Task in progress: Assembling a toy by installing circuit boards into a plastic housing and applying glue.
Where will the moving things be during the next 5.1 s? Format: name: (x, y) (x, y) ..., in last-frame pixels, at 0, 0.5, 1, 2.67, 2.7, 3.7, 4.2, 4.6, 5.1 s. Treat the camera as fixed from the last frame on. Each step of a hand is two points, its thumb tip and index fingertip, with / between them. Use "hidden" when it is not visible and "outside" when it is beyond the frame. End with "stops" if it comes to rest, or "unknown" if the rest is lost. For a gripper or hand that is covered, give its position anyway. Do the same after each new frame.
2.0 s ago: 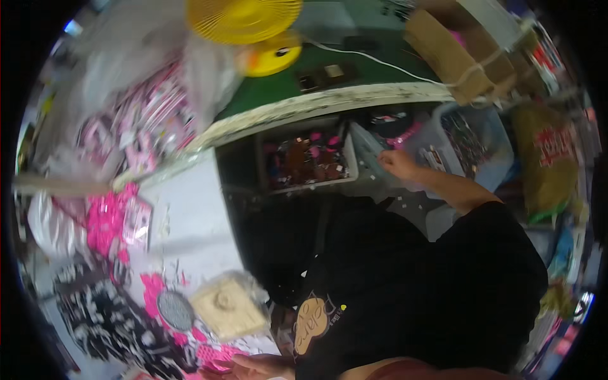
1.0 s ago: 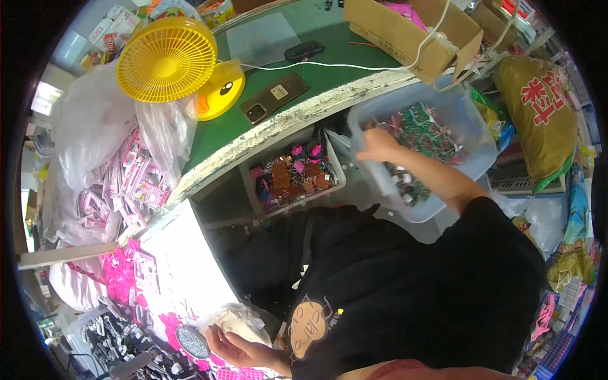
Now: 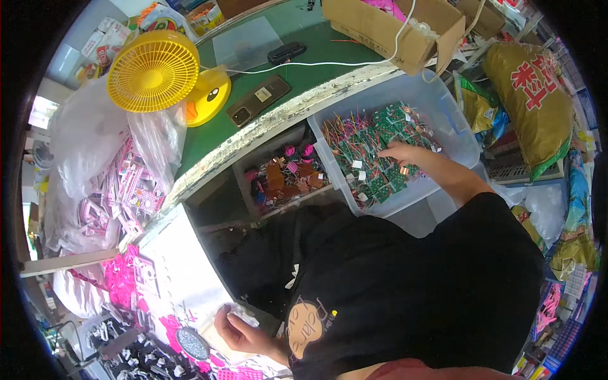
stack of wired green circuit boards: (404, 131) (404, 131) (400, 130) (404, 130) (406, 129) (418, 117) (425, 122) (419, 130) (417, 131)
left hand: (227, 317)/(223, 309) (227, 313)/(223, 306) (225, 310)/(223, 303) (257, 264)/(257, 260) (259, 261)/(259, 257) (262, 253)/(261, 249) (265, 247)/(265, 243) (262, 251)/(263, 248) (260, 251)/(260, 247)
right hand: (378, 155)/(386, 155) (374, 161)/(388, 157) (400, 137)/(416, 119) (402, 117)/(406, 111) (405, 117)/(409, 111) (422, 110)/(422, 106) (430, 117)/(432, 112) (423, 123)/(428, 119) (422, 124)/(427, 120)

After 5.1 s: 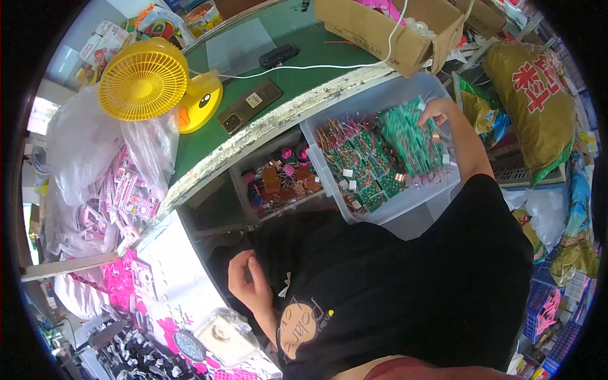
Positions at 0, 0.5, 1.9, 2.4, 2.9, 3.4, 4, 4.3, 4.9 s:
stack of wired green circuit boards: (412, 137) (423, 135) (426, 134) (434, 138) (424, 125) (434, 138) (444, 118) (428, 144) (440, 137)
left hand: (250, 259)/(251, 255) (246, 251)/(247, 248) (353, 183)/(353, 178) (350, 188)/(350, 184) (341, 195)/(341, 190) (342, 198)/(342, 193) (334, 203)/(333, 199) stops
right hand: (420, 126)/(426, 122) (430, 123)/(437, 119) (428, 123)/(440, 119) (432, 125)/(437, 126) (422, 115)/(429, 113) (441, 120)/(445, 120) (454, 104)/(457, 109) (434, 127)/(438, 124) (448, 118)/(449, 118)

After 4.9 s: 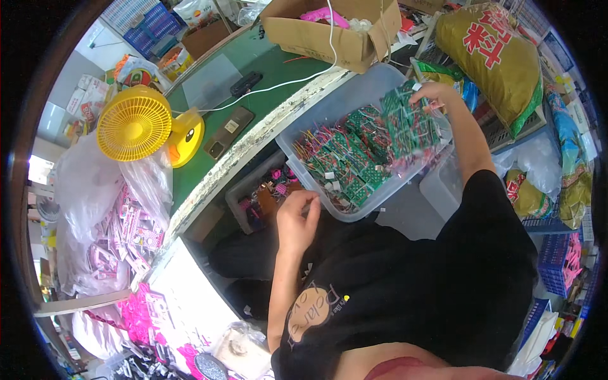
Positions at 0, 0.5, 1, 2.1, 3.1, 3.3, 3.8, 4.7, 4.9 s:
stack of wired green circuit boards: (409, 121) (398, 121) (376, 132) (351, 121) (344, 130) stops
left hand: (316, 198)/(314, 196) (324, 192)/(320, 186) (355, 129)/(338, 111) (337, 122)/(322, 126) (329, 134)/(319, 138) stops
right hand: (411, 100)/(413, 100) (403, 106)/(404, 106) (376, 124)/(368, 113) (380, 154)/(379, 152) (382, 145)/(381, 146) (383, 142)/(382, 144) (381, 158)/(383, 154) (383, 145)/(380, 143) (389, 156)/(384, 153)

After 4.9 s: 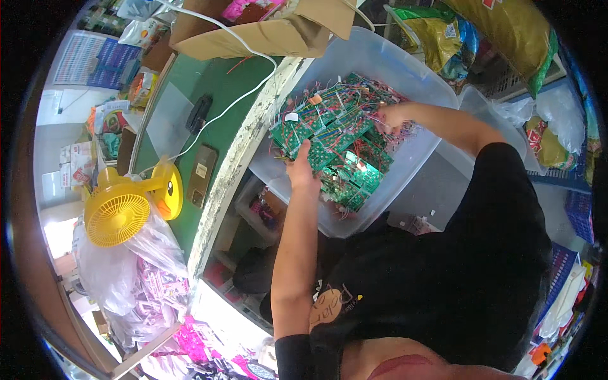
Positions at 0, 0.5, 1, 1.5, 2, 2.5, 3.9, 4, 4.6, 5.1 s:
stack of wired green circuit boards: (322, 125) (322, 112) (330, 120) (356, 92) (365, 85) (397, 115) outside outside outside outside
left hand: (309, 141)/(298, 140) (316, 133)/(298, 126) (324, 145)/(306, 130) (339, 161)/(313, 147) (358, 205)/(339, 173) (343, 184)/(331, 172) outside outside outside outside
right hand: (388, 130)/(383, 127) (388, 121)/(380, 116) (390, 88)/(388, 28) (366, 96)/(352, 69) (371, 82)/(369, 60) (411, 111)/(390, 73) outside outside outside outside

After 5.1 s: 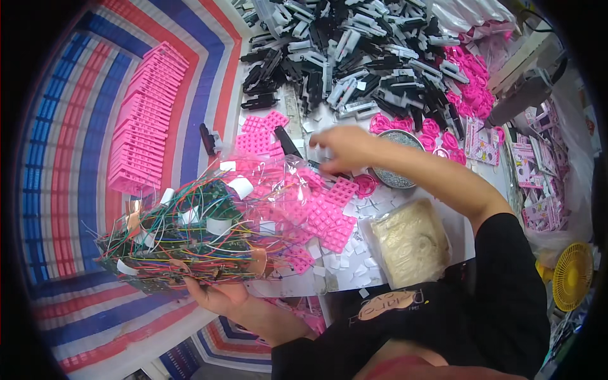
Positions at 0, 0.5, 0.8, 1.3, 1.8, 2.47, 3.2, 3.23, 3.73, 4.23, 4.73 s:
stack of wired green circuit boards: (182, 239) (184, 247) (192, 254) (187, 265) (190, 266) (200, 142) (270, 78) (273, 80) (304, 90) stops
bunch of black and grey plastic clips: (323, 158) (314, 80) (273, 76) (290, 61) (318, 71) (385, 110) (385, 110) (385, 110) hidden hidden hidden
left hand: (183, 281)/(176, 255) (187, 288)/(179, 260) (193, 297)/(184, 266) (191, 301)/(184, 273) (193, 313)/(184, 282) (196, 176)/(197, 152) (270, 83)/(259, 86) (275, 86)/(265, 89) (327, 115)/(315, 110) (256, 129)/(252, 115) (268, 173)/(267, 163)
right hand: (328, 162)/(316, 139) (316, 77)/(304, 57) (277, 105)/(266, 90) (303, 68)/(302, 62) (317, 92)/(312, 76) (257, 158)/(231, 120) (285, 75)/(278, 60) (285, 77)/(281, 62) (304, 78)/(294, 52) (321, 154)/(314, 146) (307, 141)/(290, 127)

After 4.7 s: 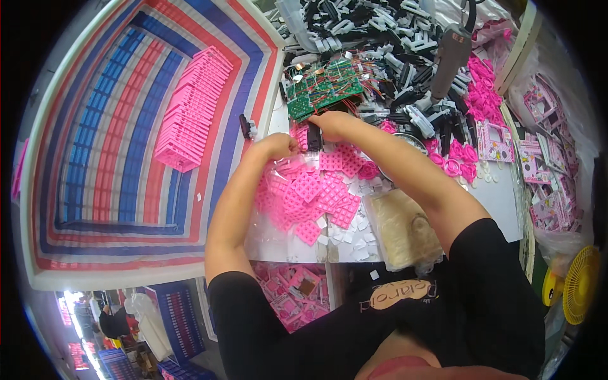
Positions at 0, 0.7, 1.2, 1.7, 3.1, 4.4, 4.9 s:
stack of wired green circuit boards: hidden hidden hidden (462, 363) (438, 350) (467, 338) (510, 297)
black plastic clip: (314, 137) (328, 135) stops
left hand: (293, 158)/(293, 150) (305, 129)/(307, 120) (284, 132)/(285, 130) (362, 144)/(367, 127) (438, 275)/(452, 275) (486, 331)/(480, 337) (511, 287)/(516, 273)
right hand: (326, 132)/(314, 121) (479, 225)/(477, 214) (498, 283)/(501, 272) (500, 359)/(497, 360) (436, 368)/(438, 363) outside (510, 332)/(518, 304)

